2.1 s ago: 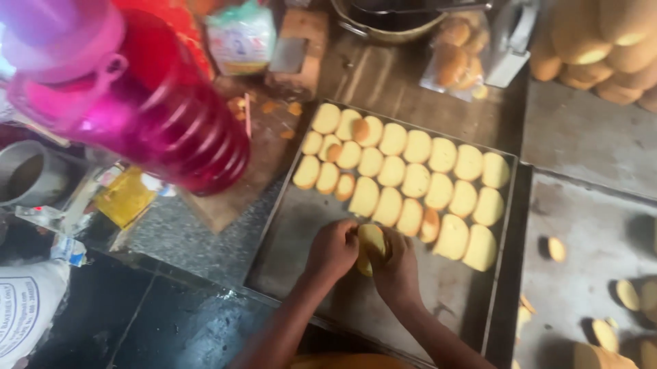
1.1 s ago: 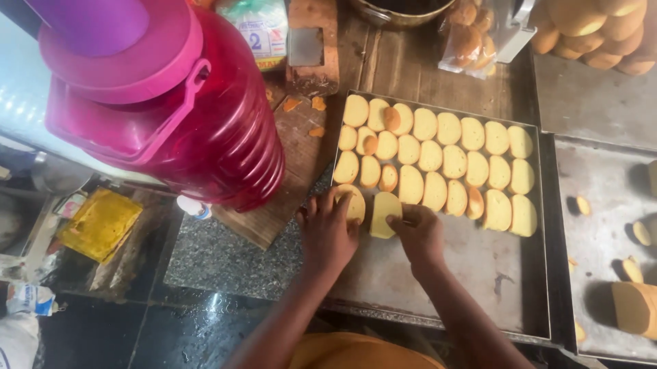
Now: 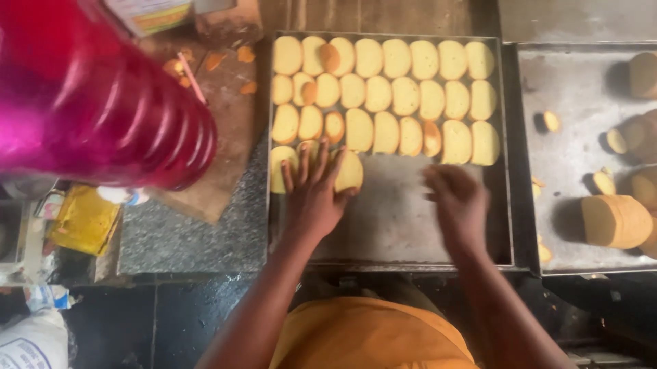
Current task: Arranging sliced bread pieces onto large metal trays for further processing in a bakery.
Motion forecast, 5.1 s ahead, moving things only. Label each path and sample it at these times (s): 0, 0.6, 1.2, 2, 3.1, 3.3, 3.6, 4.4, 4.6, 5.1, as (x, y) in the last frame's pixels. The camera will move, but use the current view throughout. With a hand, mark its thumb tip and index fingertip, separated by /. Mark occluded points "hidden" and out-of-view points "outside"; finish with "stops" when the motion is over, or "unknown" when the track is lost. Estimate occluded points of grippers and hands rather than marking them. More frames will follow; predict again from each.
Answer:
yellow bread slice: hidden (622, 206) (394, 174) (379, 172) hidden hidden (375, 171) stops
yellow bread slice: hidden hidden hidden hidden hidden hidden hidden (601, 177) (474, 186) (462, 183)
left hand: (356, 189)/(342, 146) (381, 182)/(364, 144) (366, 185)/(357, 148) (350, 194)/(339, 146) (414, 203)/(404, 148) (416, 198)/(421, 147) (415, 204)/(428, 147) (441, 208)/(441, 156) (446, 211)/(447, 158) (450, 208)/(462, 155)
right hand: (431, 173)/(427, 168) (623, 221)/(641, 207) (408, 176)/(412, 171) (381, 175)/(389, 167) (456, 181)/(463, 170) (446, 178)/(455, 163) (506, 176)/(508, 170) (598, 188)/(609, 181) (493, 174)/(492, 170) (476, 183)/(494, 166)

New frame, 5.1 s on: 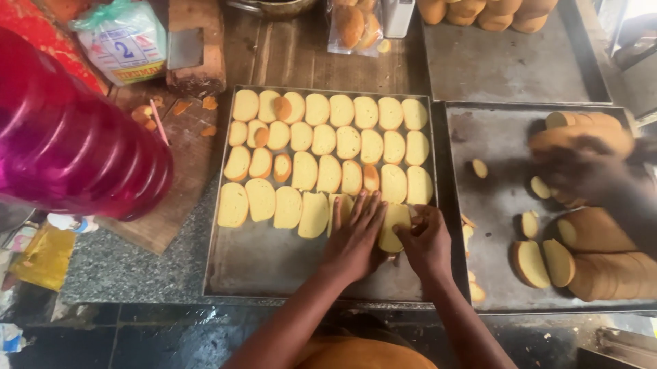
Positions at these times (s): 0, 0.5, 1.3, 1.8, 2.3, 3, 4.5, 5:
yellow bread slice: hidden hidden hidden hidden hidden (273, 252) (238, 237) (234, 244)
stack of bread end slices: hidden hidden (486, 164) (470, 169) (472, 188) stops
left hand: (378, 249)/(382, 200) (409, 254)/(414, 208) (417, 267)/(420, 227) (327, 267)/(318, 233) (316, 265)/(315, 231) (232, 265)/(232, 254) (200, 269)/(202, 242) (228, 277)/(235, 235)
right hand: (399, 226)/(417, 211) (441, 226)/(448, 211) (464, 179)/(499, 148) (474, 196)/(476, 143) (473, 215)/(478, 169) (240, 263)/(249, 239) (233, 256)/(251, 244) (274, 257)/(289, 251)

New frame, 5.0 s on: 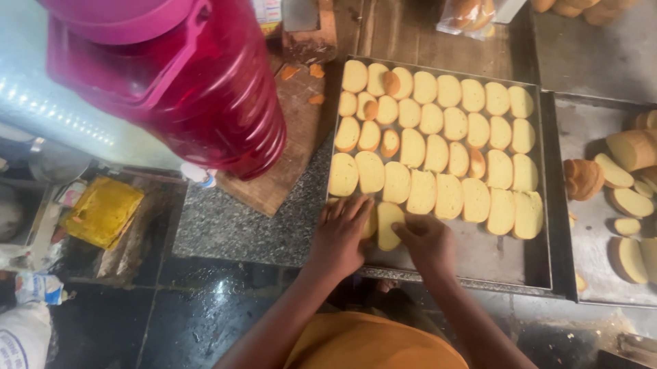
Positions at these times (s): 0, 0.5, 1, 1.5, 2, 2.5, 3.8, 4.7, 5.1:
yellow bread slice: hidden (421, 243) (420, 237) (429, 229) stops
small bunch of crusty bread slices: (634, 260) (634, 260) (634, 260) (631, 249) (632, 249) (518, 232) (482, 238) (513, 232) (522, 231)
yellow bread slice: (631, 202) (631, 202) (631, 202) (631, 202) (631, 202) (631, 202) (631, 202) (631, 202) (618, 192)
left hand: (353, 242)/(368, 201) (391, 254)/(388, 204) (416, 264)/(428, 219) (430, 260)/(441, 216) (439, 258)/(449, 215) (445, 257)/(448, 219) (454, 263)/(474, 215) (480, 257)/(492, 217) (501, 255)/(513, 230)
right hand: (396, 227)/(405, 223) (435, 246)/(434, 241) (487, 232)/(484, 225) (599, 250)/(645, 246) (607, 257)/(641, 237) (504, 248)/(500, 221) (470, 255)/(489, 230) (528, 242)/(530, 232) (606, 196)/(632, 185)

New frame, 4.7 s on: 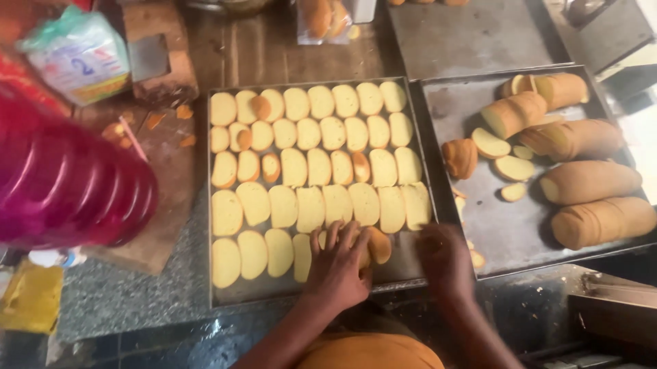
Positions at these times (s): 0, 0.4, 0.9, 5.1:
small bunch of crusty bread slices: (378, 246) (393, 240) (402, 242) hidden
yellow bread slice: (514, 168) (516, 164) (423, 247) hidden
left hand: (365, 272)/(367, 230) (388, 264)/(394, 237) (396, 264)/(396, 231) (582, 348)/(556, 308)
right hand: (425, 239)/(425, 230) (504, 172)/(526, 155) (439, 233)/(434, 232) outside

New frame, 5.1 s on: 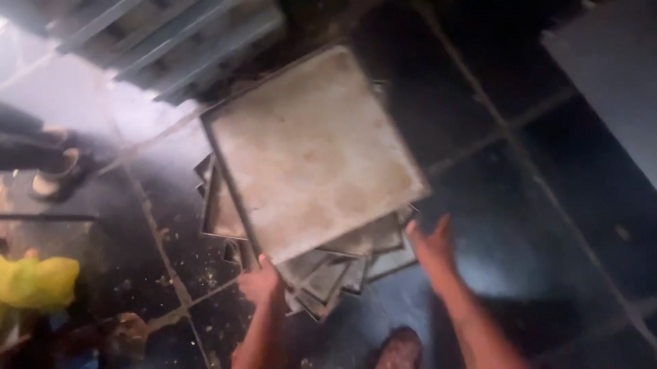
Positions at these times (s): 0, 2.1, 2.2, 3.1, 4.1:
square metal baking tray: (313, 154) hidden outside outside outside
right hand: (413, 226)/(450, 216) outside outside outside outside

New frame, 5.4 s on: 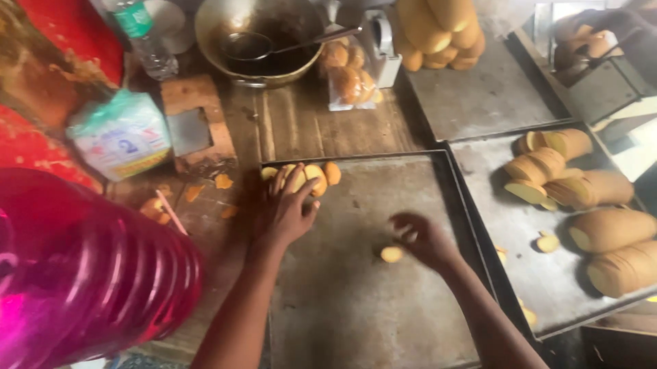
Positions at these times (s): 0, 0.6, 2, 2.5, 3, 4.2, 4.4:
few yellow bread slices: (526, 192) (526, 192) (509, 178) (423, 191) (365, 166) (375, 172) (374, 172)
small round bread end piece: (391, 253) (372, 176) (354, 166) (354, 166) (354, 166) hidden hidden
left hand: (317, 204)/(318, 180) (319, 201)/(322, 174) (339, 219)/(323, 198) (343, 218)/(326, 199) (332, 216)/(314, 195) (331, 153)/(318, 159) (326, 151)/(316, 159)
right hand: (399, 236)/(391, 218) (361, 192)/(361, 181) (531, 180)/(547, 159) (447, 186)/(451, 177) (364, 164)/(393, 150) (372, 172)/(395, 156) (371, 173)/(393, 156)

